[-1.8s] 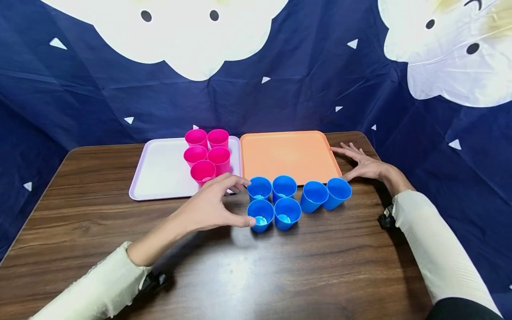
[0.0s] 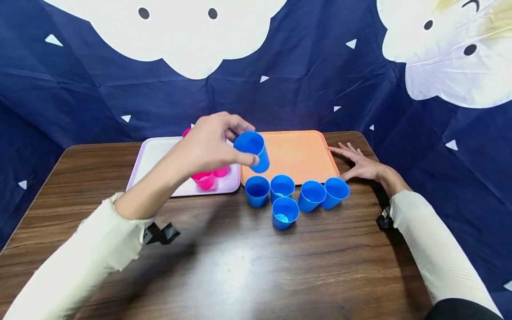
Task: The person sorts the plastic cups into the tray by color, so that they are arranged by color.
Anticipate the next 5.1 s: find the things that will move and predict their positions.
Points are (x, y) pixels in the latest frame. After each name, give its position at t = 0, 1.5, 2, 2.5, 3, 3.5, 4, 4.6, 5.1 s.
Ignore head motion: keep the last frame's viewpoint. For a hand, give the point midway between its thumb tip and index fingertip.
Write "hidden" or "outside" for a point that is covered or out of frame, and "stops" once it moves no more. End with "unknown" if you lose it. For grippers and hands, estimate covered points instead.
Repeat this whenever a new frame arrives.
blue plastic cup: (252, 150) (256, 139) stops
left hand: (249, 148) (254, 131) (254, 128) (246, 128) (247, 138) (252, 154) (252, 162) (253, 170) (252, 183)

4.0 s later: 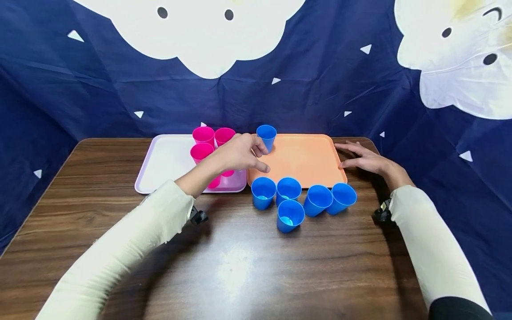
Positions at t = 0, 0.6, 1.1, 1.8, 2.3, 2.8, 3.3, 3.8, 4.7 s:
blue plastic cup: (263, 193) (263, 193) (263, 193) (264, 193) (263, 191) (261, 169) (268, 160) (291, 147) (289, 140)
left hand: (261, 163) (262, 171) (260, 184) (263, 191) (263, 191) (261, 167) (266, 157) (290, 146) (287, 136)

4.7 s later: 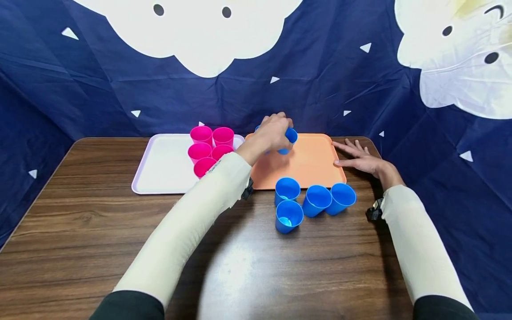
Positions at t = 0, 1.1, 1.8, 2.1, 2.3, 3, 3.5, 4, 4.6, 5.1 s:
blue plastic cup: (287, 190) (287, 190) (287, 190) (287, 190) (287, 190) (287, 190) (287, 189) (287, 189) (291, 177) (287, 163)
left hand: (286, 135) (288, 134) (300, 153) (299, 167) (297, 174) (289, 185) (284, 188) (283, 191) (287, 171) (282, 159)

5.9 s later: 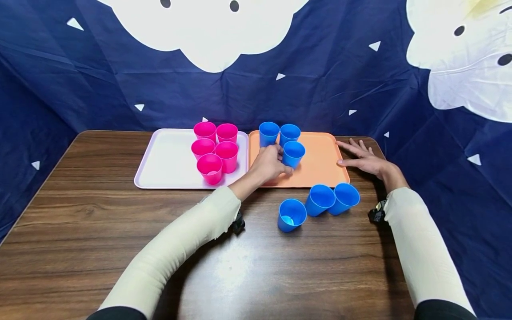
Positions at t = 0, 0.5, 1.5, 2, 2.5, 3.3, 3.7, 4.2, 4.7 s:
blue plastic cup: (292, 215) (292, 215) (292, 215) (293, 216) (294, 215) (278, 170) (274, 160) (272, 151) (271, 149)
left hand: (283, 163) (279, 164) (273, 190) (279, 216) (283, 221) (270, 176) (266, 165) (262, 156) (262, 153)

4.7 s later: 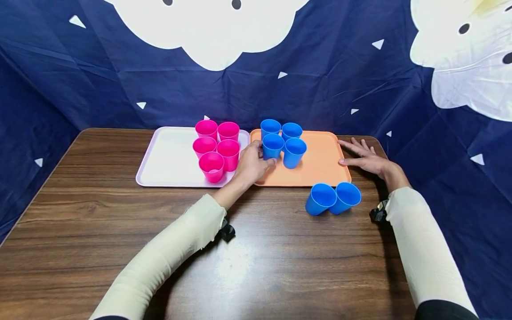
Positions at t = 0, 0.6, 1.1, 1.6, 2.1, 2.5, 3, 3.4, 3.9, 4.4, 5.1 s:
blue plastic cup: (322, 199) (322, 199) (322, 199) (322, 199) (321, 197) (321, 197) (303, 179) (283, 165) (275, 164) stops
left hand: (264, 151) (260, 156) (266, 167) (293, 188) (311, 202) (312, 202) (294, 183) (275, 169) (266, 168) (262, 173) (284, 193)

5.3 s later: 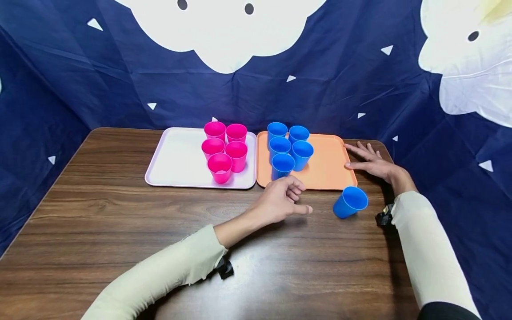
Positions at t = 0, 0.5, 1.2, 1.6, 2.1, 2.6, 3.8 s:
blue plastic cup: (351, 202) (351, 202) (351, 202) (352, 201) (334, 178) (325, 170) (327, 171)
left hand: (302, 200) (324, 203) (338, 208) (342, 207) (325, 184) (317, 174) unknown

